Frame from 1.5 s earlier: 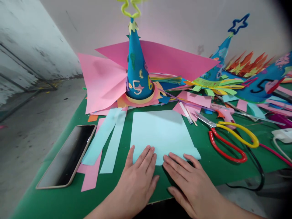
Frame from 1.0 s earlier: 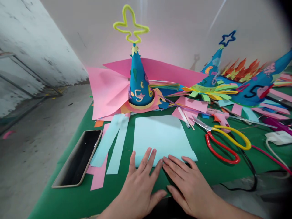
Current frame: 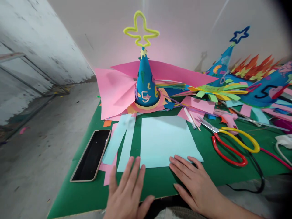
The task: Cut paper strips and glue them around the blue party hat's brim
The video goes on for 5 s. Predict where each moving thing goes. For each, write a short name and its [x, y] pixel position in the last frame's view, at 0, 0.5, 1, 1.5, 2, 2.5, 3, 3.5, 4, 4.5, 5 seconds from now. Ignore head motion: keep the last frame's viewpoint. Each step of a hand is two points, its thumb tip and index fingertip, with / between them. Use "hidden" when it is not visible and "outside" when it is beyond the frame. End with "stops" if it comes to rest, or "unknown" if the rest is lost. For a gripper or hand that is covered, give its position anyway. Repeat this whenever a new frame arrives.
light blue paper sheet: [168, 141] [166, 139] [165, 139] [164, 139] [164, 139] [165, 137] [164, 135] [163, 134] [164, 132] [164, 132] [164, 130]
red and yellow handled scissors: [224, 137] [224, 137] [224, 137] [224, 137] [224, 137] [224, 137] [223, 136] [237, 137] [242, 160] [239, 165] [228, 161]
left hand: [153, 191]/[148, 167] [174, 193]/[167, 165] [173, 192]/[167, 161] [172, 193]/[167, 164] [153, 192]/[150, 164] [150, 180]/[152, 160] [182, 162]/[179, 149] [176, 157]/[177, 156] [174, 151]/[176, 156] [174, 151]/[175, 155] [175, 149]/[181, 146]
right hand: [178, 184]/[169, 167] [173, 188]/[161, 168] [193, 186]/[188, 163] [185, 186]/[175, 164] [204, 179]/[196, 158] [228, 160]/[222, 147] [233, 141]/[229, 131] [245, 141]/[240, 135] [244, 174]/[230, 151] [252, 182]/[233, 155] [231, 167]/[219, 150]

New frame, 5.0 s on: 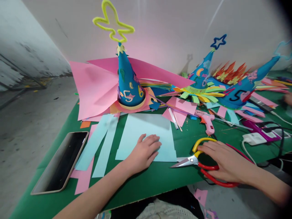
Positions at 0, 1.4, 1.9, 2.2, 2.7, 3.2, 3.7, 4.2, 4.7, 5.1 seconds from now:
red and yellow handled scissors: [203, 161] [202, 164] [198, 163] [197, 164] [198, 167] [193, 164] [190, 160] [186, 160] [184, 160] [181, 161]
left hand: [156, 151]/[162, 148] [165, 162]/[171, 155] unknown
right hand: [206, 166]/[197, 150] [203, 171]/[195, 155] [202, 172]/[194, 155] [201, 172]/[193, 155] [201, 171]/[191, 156] [196, 170]/[188, 153] [194, 167]/[186, 151] [193, 166]/[183, 151] [188, 165]/[178, 151] [186, 167]/[176, 152]

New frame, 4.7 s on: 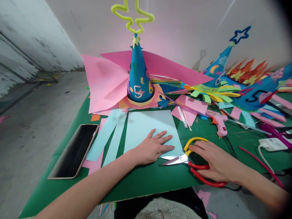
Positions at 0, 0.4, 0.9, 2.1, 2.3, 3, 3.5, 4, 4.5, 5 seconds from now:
light blue paper sheet: [152, 127] [153, 127] [156, 130] [158, 130] [158, 130] [159, 132] stops
red and yellow handled scissors: [193, 159] [190, 160] [190, 161] [186, 163] [187, 163] [185, 163] [182, 163] [181, 163] [175, 163] [172, 164]
left hand: [165, 150]/[174, 149] [168, 150]/[176, 149] [157, 150]/[164, 146] [161, 151]/[167, 146] [162, 151]/[168, 146] [152, 152]/[159, 146] stops
right hand: [197, 165]/[187, 149] [195, 166]/[184, 151] [196, 167]/[186, 151] [192, 169]/[183, 153] [191, 170]/[181, 154] [189, 171]/[182, 155] [187, 170]/[179, 155] [185, 169]/[177, 154] [181, 170]/[174, 155] [177, 171]/[170, 155]

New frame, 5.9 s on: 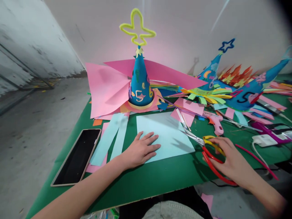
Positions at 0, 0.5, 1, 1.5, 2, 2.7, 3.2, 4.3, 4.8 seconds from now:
light blue paper sheet: [163, 134] [163, 135] [163, 135] [163, 135] [163, 135] [161, 139] [163, 158] [160, 144] [158, 137]
red and yellow handled scissors: [208, 149] [199, 139] [200, 138] [200, 139] [202, 138] [207, 136] stops
light blue paper strip: [170, 151] [171, 152] [171, 152] [113, 133] [108, 134] [109, 138] stops
left hand: [155, 153]/[160, 148] [165, 161]/[159, 154] [160, 161]/[162, 156] [109, 138]/[107, 131] [133, 139]/[129, 129] [159, 168]/[155, 147] [152, 198]/[158, 177] [175, 196]/[173, 164] [175, 181]/[169, 153]
right hand: [206, 155]/[209, 142] [197, 143]/[203, 136] [197, 143]/[204, 136] [197, 143]/[205, 136] [198, 142]/[205, 135] [204, 142]/[208, 131] [192, 188]/[184, 182] [178, 151]/[182, 156] [177, 143]/[179, 147]

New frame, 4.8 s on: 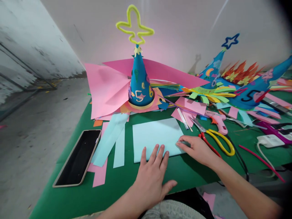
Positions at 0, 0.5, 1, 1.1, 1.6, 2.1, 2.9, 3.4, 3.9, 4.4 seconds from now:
left hand: [176, 183]/[169, 154] [175, 189]/[167, 159] [174, 190]/[166, 158] [174, 189]/[166, 158] [151, 153]/[149, 151] [150, 161]/[152, 161] [147, 150]/[144, 156] [178, 181]/[171, 151] stops
right hand: [177, 144]/[180, 147] [177, 147]/[179, 150] [178, 146]/[181, 150] [178, 146]/[181, 150] [183, 145]/[182, 148] [180, 157]/[176, 156] [176, 145]/[182, 151] [175, 144]/[180, 150] stops

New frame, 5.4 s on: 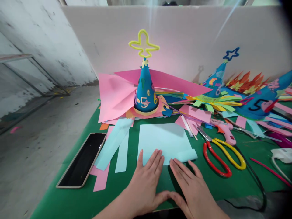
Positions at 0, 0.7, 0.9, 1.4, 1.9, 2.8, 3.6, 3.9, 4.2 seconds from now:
left hand: [172, 194]/[167, 158] [148, 187]/[144, 160] [171, 201]/[167, 169] [152, 165]/[149, 152] [149, 163]/[145, 166] [148, 159]/[146, 164] [150, 167]/[163, 162] stops
right hand: [171, 192]/[169, 164] [171, 190]/[168, 167] [171, 190]/[168, 168] [171, 188]/[168, 169] [179, 161]/[177, 161] [178, 155]/[181, 160] [177, 155]/[182, 159] [177, 154]/[180, 154] [177, 154]/[180, 153]

